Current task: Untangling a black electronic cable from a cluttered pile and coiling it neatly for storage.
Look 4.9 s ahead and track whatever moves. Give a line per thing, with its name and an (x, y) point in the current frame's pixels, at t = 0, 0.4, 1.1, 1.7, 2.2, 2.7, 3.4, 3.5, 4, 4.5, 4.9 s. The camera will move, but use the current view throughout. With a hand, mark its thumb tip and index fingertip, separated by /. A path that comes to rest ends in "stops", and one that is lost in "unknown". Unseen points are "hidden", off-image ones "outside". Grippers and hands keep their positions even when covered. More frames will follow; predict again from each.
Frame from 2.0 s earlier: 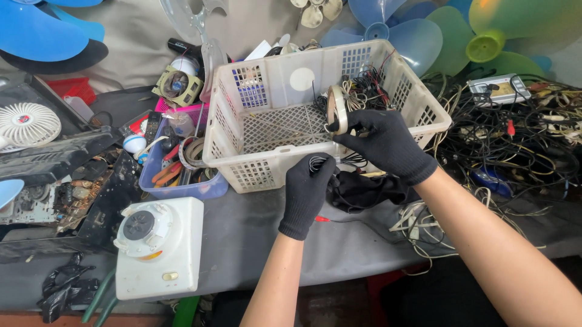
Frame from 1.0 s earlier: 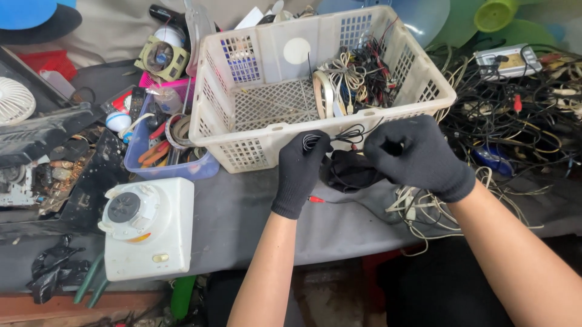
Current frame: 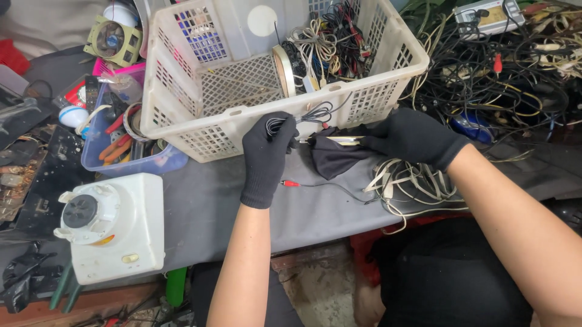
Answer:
small coiled black cable: (296, 120) (297, 120) (295, 118) (293, 120) (296, 127) (296, 145) (323, 146) (326, 147) (329, 157) (334, 155) (325, 154)
yellow utility knife: (346, 140) (349, 136) (374, 121) (331, 118) (329, 115) (365, 135) (375, 132) stops
left hand: (293, 119)/(292, 117) (293, 121)/(292, 118) (289, 121)/(293, 123) (288, 122)/(292, 129) (292, 128)/(293, 139) (287, 145)/(287, 154) (319, 147)/(314, 122) (321, 149)/(328, 139) (321, 166)/(329, 156) (326, 158)/(331, 152) (323, 151)/(323, 150)
right hand: (366, 138)/(366, 135) (352, 147)/(356, 136) (379, 131)/(365, 123) (344, 124)/(335, 110) (349, 120)/(336, 110) (369, 117)/(368, 118) (336, 158)/(339, 172) (341, 156)/(344, 168) (335, 162)/(352, 177) (342, 158)/(354, 171) (333, 163)/(339, 167)

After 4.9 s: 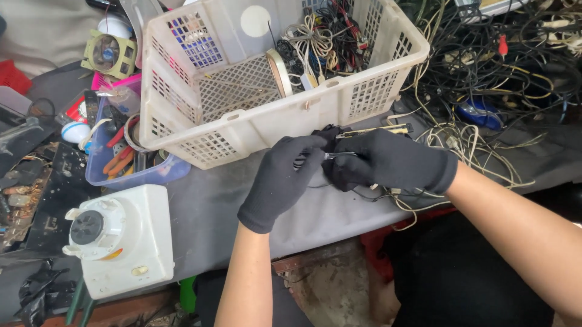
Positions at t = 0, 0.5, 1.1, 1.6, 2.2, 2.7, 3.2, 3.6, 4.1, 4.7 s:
small coiled black cable: (326, 156) (325, 147) (314, 159) (322, 140) (316, 148) (295, 146) (295, 153) (298, 176) (313, 172) (282, 164)
black cloth: (342, 170) (342, 170) (342, 170) (342, 170) (342, 170) (343, 152) (380, 106) (308, 145) (350, 140) (363, 124)
left hand: (323, 154)/(323, 153) (324, 150)/(321, 148) (319, 143)/(321, 159) (326, 140)/(328, 155) (316, 136)/(316, 166) (293, 153)/(299, 165) (291, 160)/(296, 168) (309, 166)/(308, 183) (307, 175)/(304, 187) (278, 167)/(278, 170)
right hand: (335, 165)/(341, 169) (319, 146)/(337, 170) (316, 165)/(325, 152) (324, 137)/(333, 138) (325, 138)/(334, 146) (346, 171)/(358, 166) (399, 112)/(398, 120) (293, 137)/(306, 149) (329, 113)/(353, 136) (352, 83)/(360, 107)

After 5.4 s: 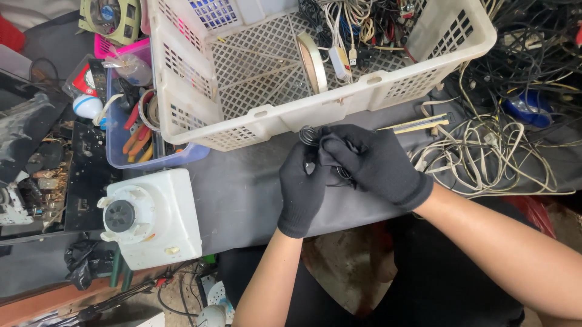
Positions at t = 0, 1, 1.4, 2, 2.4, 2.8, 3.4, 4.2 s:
small coiled black cable: (311, 150) (339, 155) (351, 157) (303, 153) (315, 154) (408, 63) outside outside
black cloth: (338, 153) (336, 167) (364, 138) (359, 161) (374, 156) stops
left hand: (326, 147)/(321, 144) (351, 168)/(346, 187) (345, 164)/(351, 174) (304, 143)/(310, 152) (321, 150)/(321, 135) (328, 153)/(332, 149) (338, 163)/(345, 162) (343, 159)/(347, 160)
right hand: (327, 141)/(323, 134) (326, 154)/(351, 169) (367, 97)/(352, 121) (348, 132)/(353, 130) (313, 172)/(321, 159) (382, 89)/(378, 119) outside outside

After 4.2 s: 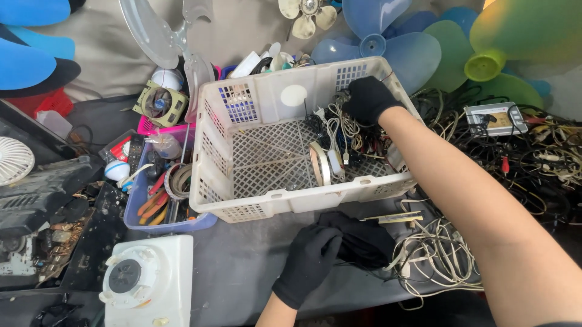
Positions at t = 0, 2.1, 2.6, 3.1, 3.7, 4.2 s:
long thin black cable: hidden hidden hidden hidden (446, 207) (449, 218)
right hand: (344, 105)/(350, 98) (392, 210)/(397, 210) (405, 195)/(409, 195) (405, 239)/(408, 234) (464, 171)/(487, 146) (531, 169)/(536, 168)

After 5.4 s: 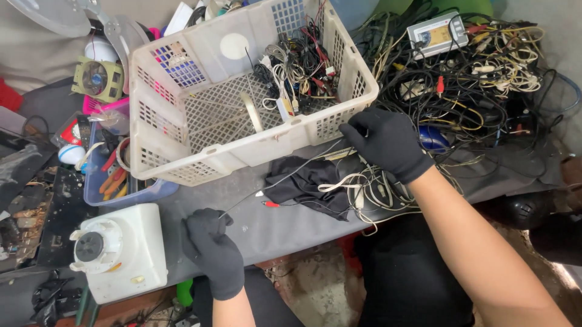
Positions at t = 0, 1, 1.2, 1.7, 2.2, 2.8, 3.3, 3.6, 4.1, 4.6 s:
long thin black cable: (282, 178) (311, 177) (292, 184) (280, 185) (308, 199) (267, 172) (300, 215) (306, 217) (249, 193) (292, 200)
left hand: (208, 219)/(216, 230) (274, 209)/(271, 225) (228, 226)/(244, 231) (216, 223)/(214, 246) (302, 212)/(305, 218) (204, 211)/(207, 232) (265, 203)/(269, 198) (316, 213)/(318, 215) (176, 214)/(200, 231) (279, 197)/(279, 182)
right hand: (342, 127)/(353, 131) (369, 122)/(378, 146) (326, 165)/(329, 176) (335, 128)/(324, 151) (286, 240)/(292, 245) (331, 156)/(318, 124) (273, 231)/(285, 233) (292, 230)/(293, 235) (342, 109)/(337, 117) (285, 224)/(290, 234)

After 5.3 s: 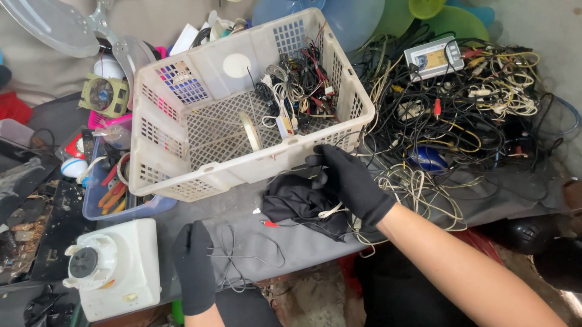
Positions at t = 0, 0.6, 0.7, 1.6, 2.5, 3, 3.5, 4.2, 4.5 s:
long thin black cable: (238, 238) (212, 237) (211, 237) (260, 220) (223, 215) (236, 208) (239, 203) (221, 219) (231, 210)
left hand: (197, 225)/(202, 247) (114, 259)/(139, 272) (129, 272)/(142, 275) (259, 227)/(248, 245) (184, 199)/(184, 209) (216, 224)/(204, 201) (224, 202)/(232, 220) (132, 241)/(147, 243) (209, 220)/(189, 205)
right hand: (324, 145)/(308, 159) (295, 186)/(294, 161) (295, 181)/(294, 160) (259, 263)/(257, 262) (303, 180)/(298, 190) (258, 227)/(270, 237) (258, 216)/(250, 198) (331, 155)/(323, 145) (267, 188)/(266, 220)

